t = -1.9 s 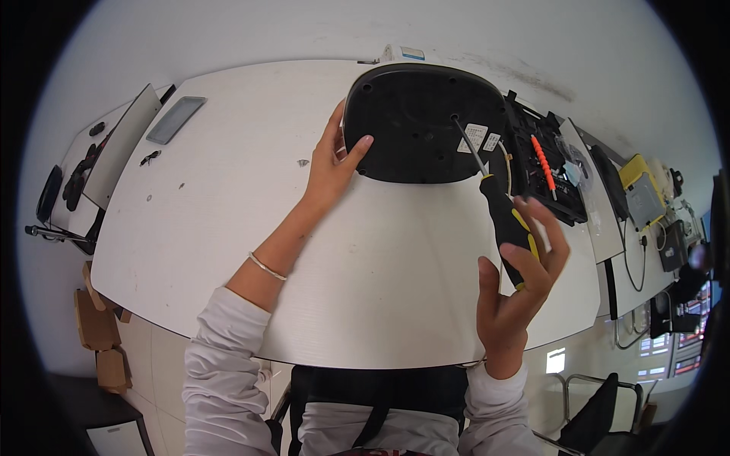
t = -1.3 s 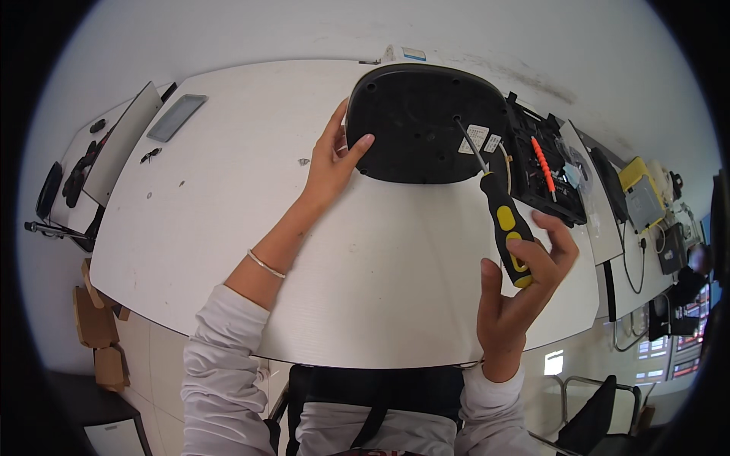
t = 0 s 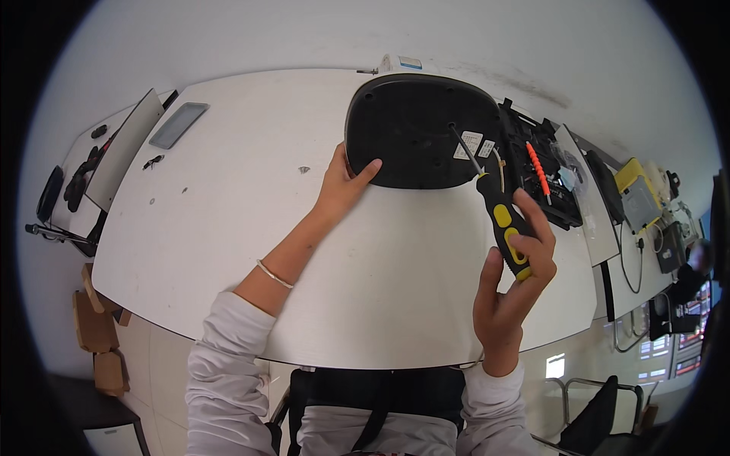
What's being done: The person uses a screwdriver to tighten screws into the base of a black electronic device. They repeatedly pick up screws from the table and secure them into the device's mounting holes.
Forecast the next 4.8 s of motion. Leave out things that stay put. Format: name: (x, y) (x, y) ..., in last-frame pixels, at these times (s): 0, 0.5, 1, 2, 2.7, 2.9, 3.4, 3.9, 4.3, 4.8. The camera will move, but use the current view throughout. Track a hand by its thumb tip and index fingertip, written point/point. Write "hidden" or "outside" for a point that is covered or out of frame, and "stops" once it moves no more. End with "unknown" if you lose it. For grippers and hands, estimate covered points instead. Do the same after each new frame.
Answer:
black oval-based device: (422, 131) (424, 128) (419, 120) stops
black and yellow screwdriver: (495, 199) (506, 187) (493, 176) (491, 164) (488, 166) (485, 170) (492, 169) (479, 169) (461, 174) (462, 177)
left hand: (378, 157)/(359, 138) (379, 154)/(366, 145) (369, 141)/(363, 147) (360, 135)/(357, 142) (361, 137)/(357, 142) (358, 137)/(356, 142) (360, 137)/(360, 139) stops
right hand: (483, 242)/(505, 233) (514, 233)/(521, 229) (487, 227)/(506, 204) (488, 209)/(485, 192) (476, 213)/(480, 219) (477, 215)/(480, 223) (496, 218)/(493, 226) (460, 226)/(463, 230) (430, 245)/(430, 243) (434, 250)/(432, 251)

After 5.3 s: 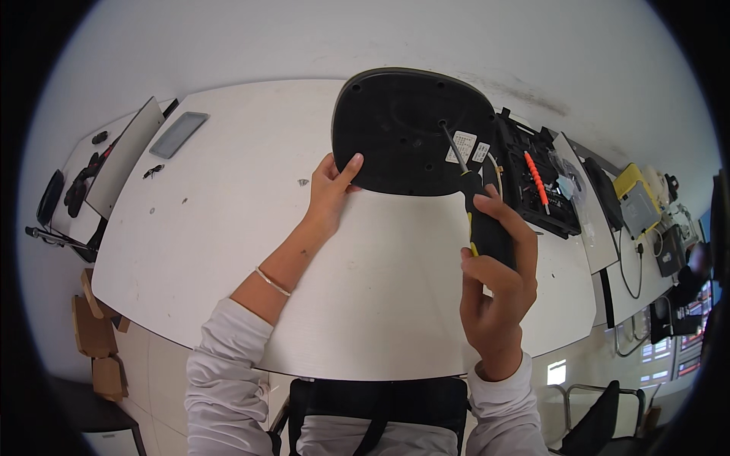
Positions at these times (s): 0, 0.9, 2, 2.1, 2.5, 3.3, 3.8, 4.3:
black and yellow screwdriver: (476, 195) (483, 201) (459, 206) (465, 205) (464, 208) (467, 203) (496, 196) (487, 203)
right hand: (462, 250)/(463, 260) (473, 255)/(478, 272) (424, 275)/(419, 279) (432, 270)/(436, 268) (430, 273)/(470, 260) (442, 262)/(472, 249) (477, 239)/(515, 233) (489, 255)/(492, 249)

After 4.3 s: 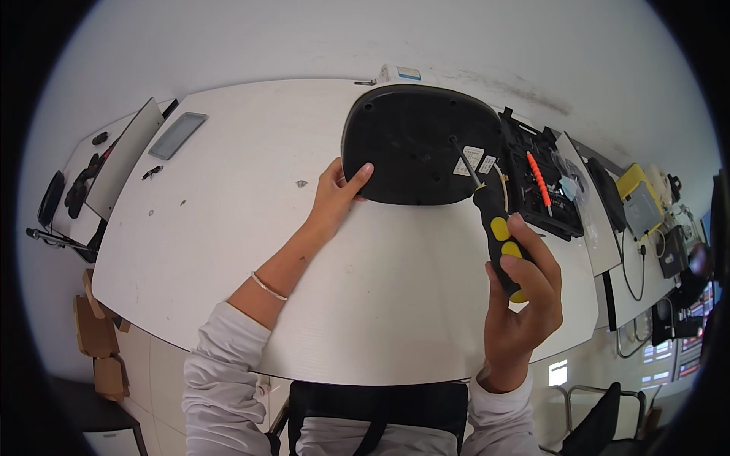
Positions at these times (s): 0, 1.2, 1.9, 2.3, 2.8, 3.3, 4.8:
black and yellow screwdriver: (489, 207) (464, 220) (478, 215) (490, 212) (493, 211) (484, 212) (494, 204)
left hand: (371, 162)/(366, 166) (373, 162)/(368, 166) (374, 163)/(369, 165) (372, 163)/(367, 164) (378, 176)/(361, 164) stops
right hand: (491, 260)/(493, 255) (436, 285)/(454, 265) (453, 273)/(475, 263) (480, 272)/(492, 259) (477, 270)/(497, 266) (477, 271)/(488, 262) (476, 263)/(497, 251)

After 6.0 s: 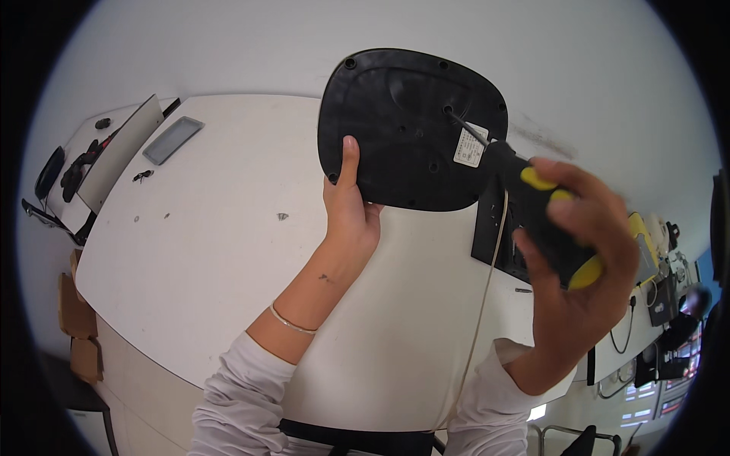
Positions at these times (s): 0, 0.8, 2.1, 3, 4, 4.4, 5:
right hand: (510, 230)/(560, 197) (523, 238)/(563, 211) (552, 232)/(600, 189) (528, 218)/(597, 180) (580, 235)/(608, 178) (577, 230)/(608, 175) (543, 257)/(577, 197)

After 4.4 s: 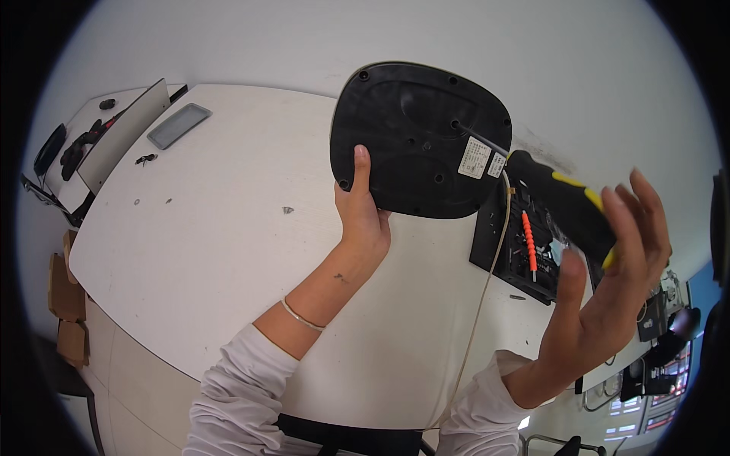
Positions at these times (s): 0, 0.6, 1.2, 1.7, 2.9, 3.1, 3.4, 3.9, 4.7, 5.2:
black oval-based device: (421, 139) (422, 140) (422, 144) (427, 172) (428, 201) stops
black and yellow screwdriver: (534, 178) (522, 184) (544, 181) (516, 261) (478, 308) stops
left hand: (358, 146)/(373, 151) (361, 147)/(370, 150) (367, 151)/(369, 150) (370, 183)/(379, 190) (380, 251)/(364, 239) (446, 302)/(448, 305) (462, 317)/(471, 322) (460, 313)/(478, 307) (454, 310)/(471, 310) (459, 318)/(476, 306)
right hand: (578, 238)/(609, 191) (548, 260)/(581, 208) (574, 232)/(620, 183) (494, 313)/(535, 302) (443, 360)/(455, 357) (443, 361)/(451, 359) (434, 368)/(490, 355) (453, 364)/(469, 355) (448, 365)/(475, 359) (444, 371)/(466, 360)

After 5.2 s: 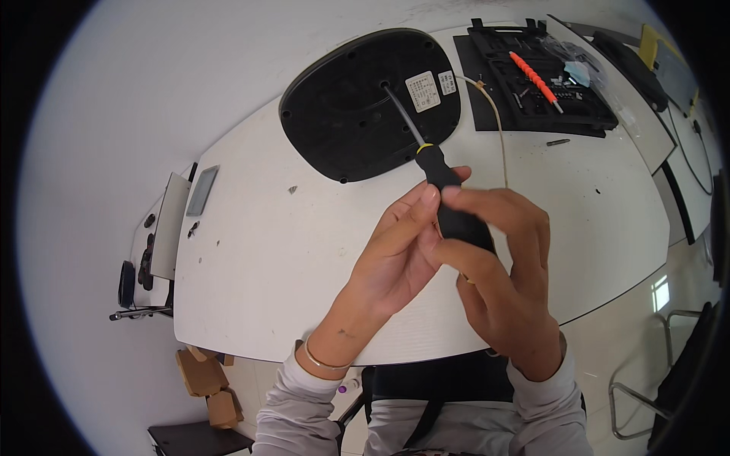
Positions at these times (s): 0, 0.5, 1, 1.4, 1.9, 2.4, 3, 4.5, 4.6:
black and yellow screwdriver: (438, 172) (433, 177) (435, 175) (438, 176) (438, 179) (447, 229) (462, 267) (456, 263) (455, 263)
small silver screw: hidden hidden hidden hidden hidden (365, 121) hidden (295, 194) (297, 193)
left hand: (424, 191)/(464, 170) (415, 180)/(466, 172) (411, 182)/(458, 169) (416, 186)/(448, 174) (412, 184)/(453, 168) (375, 167)/(416, 158) (330, 167)/(337, 160) (293, 197)/(291, 195) (294, 196)/(292, 195)
right hand: (449, 264)/(450, 239) (454, 273)/(435, 255) (455, 258)/(450, 247) (446, 258)/(457, 220) (456, 257)/(441, 244) (465, 316)/(459, 319) (483, 325)/(503, 319) (487, 309)/(518, 269) (487, 310)/(517, 270)

